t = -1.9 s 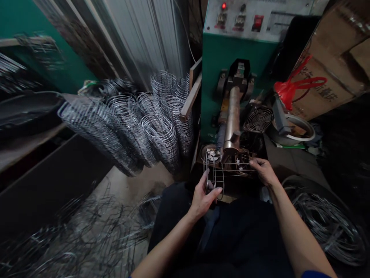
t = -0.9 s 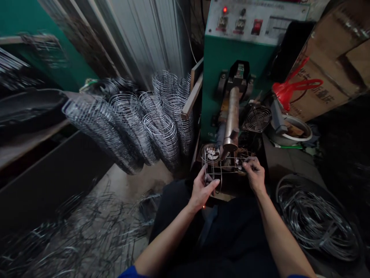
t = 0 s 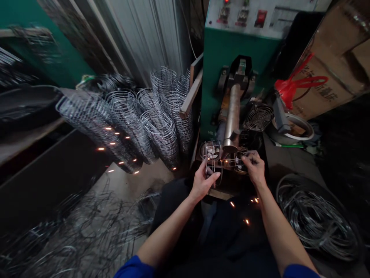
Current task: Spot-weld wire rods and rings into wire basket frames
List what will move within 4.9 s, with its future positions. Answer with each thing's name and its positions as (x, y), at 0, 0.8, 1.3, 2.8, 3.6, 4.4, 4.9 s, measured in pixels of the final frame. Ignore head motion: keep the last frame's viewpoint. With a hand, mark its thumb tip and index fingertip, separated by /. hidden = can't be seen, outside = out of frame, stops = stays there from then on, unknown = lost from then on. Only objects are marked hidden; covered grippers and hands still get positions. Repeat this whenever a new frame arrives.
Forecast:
wire basket frame: (219, 162) (224, 249) (221, 232) (221, 216) (221, 215) (236, 216) (227, 197)
left hand: (219, 173)/(208, 156) (196, 214)/(197, 198) (215, 182)/(219, 181) unknown
right hand: (242, 157)/(248, 165) (237, 203)/(233, 204) (232, 183)/(228, 181) (229, 164)/(227, 165) (229, 166)/(228, 167) (268, 208)/(261, 193) outside

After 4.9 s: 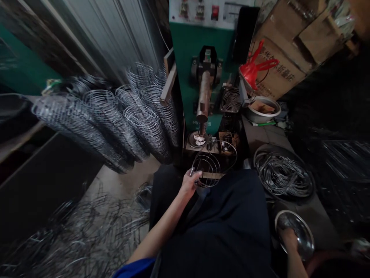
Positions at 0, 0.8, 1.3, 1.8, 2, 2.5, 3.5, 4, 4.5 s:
wire basket frame: (210, 165) (192, 159) (190, 155) (188, 150) (187, 147) (185, 145) (199, 196) (196, 187) (194, 181)
left hand: (202, 172)/(196, 170) (195, 170)/(181, 164) (192, 168)/(180, 161) (191, 163)/(179, 157) (190, 161)/(177, 156) (189, 158)/(176, 153) (187, 180)/(189, 185) unknown
right hand: (280, 227)/(287, 234) (234, 151)/(238, 152) (209, 149)/(206, 149) (207, 146)/(202, 144) (205, 143)/(200, 142) (204, 140)/(202, 139) (278, 183)/(281, 184) unknown

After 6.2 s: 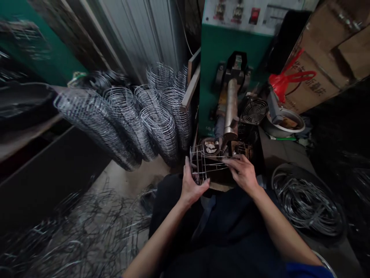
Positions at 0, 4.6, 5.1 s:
left hand: (208, 179)/(187, 157) (160, 199)/(156, 200) (154, 204)/(151, 205)

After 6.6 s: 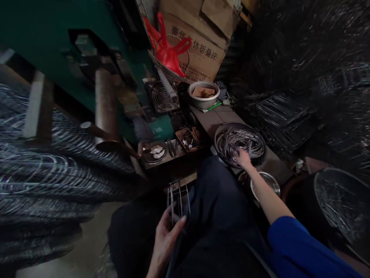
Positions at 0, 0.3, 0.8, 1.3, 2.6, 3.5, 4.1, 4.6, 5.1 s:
wire basket frame: (179, 202) (178, 207) (152, 196) (130, 201) (132, 176) (129, 165) (133, 165) stops
U-shaped wire rod: hidden hidden (230, 118) (174, 173) (155, 164) (152, 156) (153, 156) (157, 147) (160, 145)
left hand: (185, 216)/(177, 203) (186, 223)/(177, 208) (162, 212)/(147, 197) (141, 216)/(126, 201) (141, 185)/(126, 176) (136, 173)/(123, 164) (137, 171)/(127, 163) (143, 172)/(128, 163) (144, 172)/(130, 163)
right hand: (235, 154)/(235, 153) (237, 144)/(237, 143) (240, 127)/(238, 127) (186, 151)/(194, 157) (163, 153)/(179, 154) (159, 144)/(175, 146) (160, 142)/(173, 145) (223, 145)/(226, 143) (233, 144)/(234, 142)

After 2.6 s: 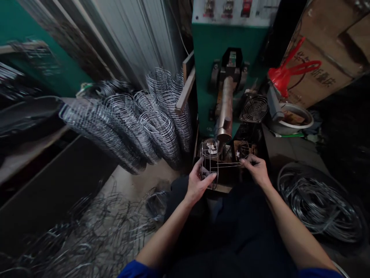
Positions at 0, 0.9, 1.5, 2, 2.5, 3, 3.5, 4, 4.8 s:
wire basket frame: (210, 162) (211, 152) (213, 154) (212, 153) (214, 153) (212, 154) (211, 170) (210, 169) (214, 161)
U-shaped wire rod: (227, 164) (227, 156) (229, 156) (235, 150) (238, 150) (235, 153) (233, 171) (229, 170) hidden
U-shaped wire rod: hidden hidden hidden hidden hidden (329, 191) (294, 161) (229, 162) (232, 156)
left hand: (215, 174)/(203, 158) (216, 162)/(205, 149) (217, 161)/(209, 149) (220, 165)/(209, 150) (219, 165)/(210, 151) (219, 166)/(209, 152) (217, 183)/(204, 166) (214, 184)/(202, 167) (216, 176)/(205, 160)
right hand: (241, 159)/(251, 168) (241, 150)/(251, 158) (242, 148)/(249, 156) (290, 186)/(296, 186) (307, 194)/(307, 192) (344, 197)/(341, 195) (305, 157)/(298, 161) (245, 159)/(253, 168) (244, 153)/(253, 162)

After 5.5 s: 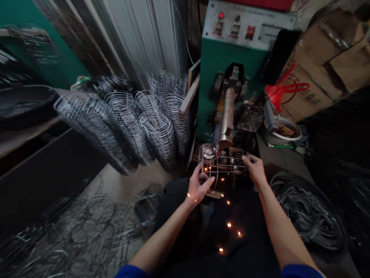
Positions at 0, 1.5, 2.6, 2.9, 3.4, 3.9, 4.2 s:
left hand: (214, 179)/(204, 164) (207, 178)/(199, 163) (213, 172)/(202, 157) (213, 171)/(203, 157) (214, 172)/(205, 158) (212, 166)/(203, 154) (213, 164)/(204, 152)
right hand: (243, 158)/(249, 166) (242, 161)/(248, 169) (239, 156)/(247, 165) (239, 155)/(247, 163) (242, 162)/(244, 170) (235, 157)/(239, 164) (235, 155)/(240, 162)

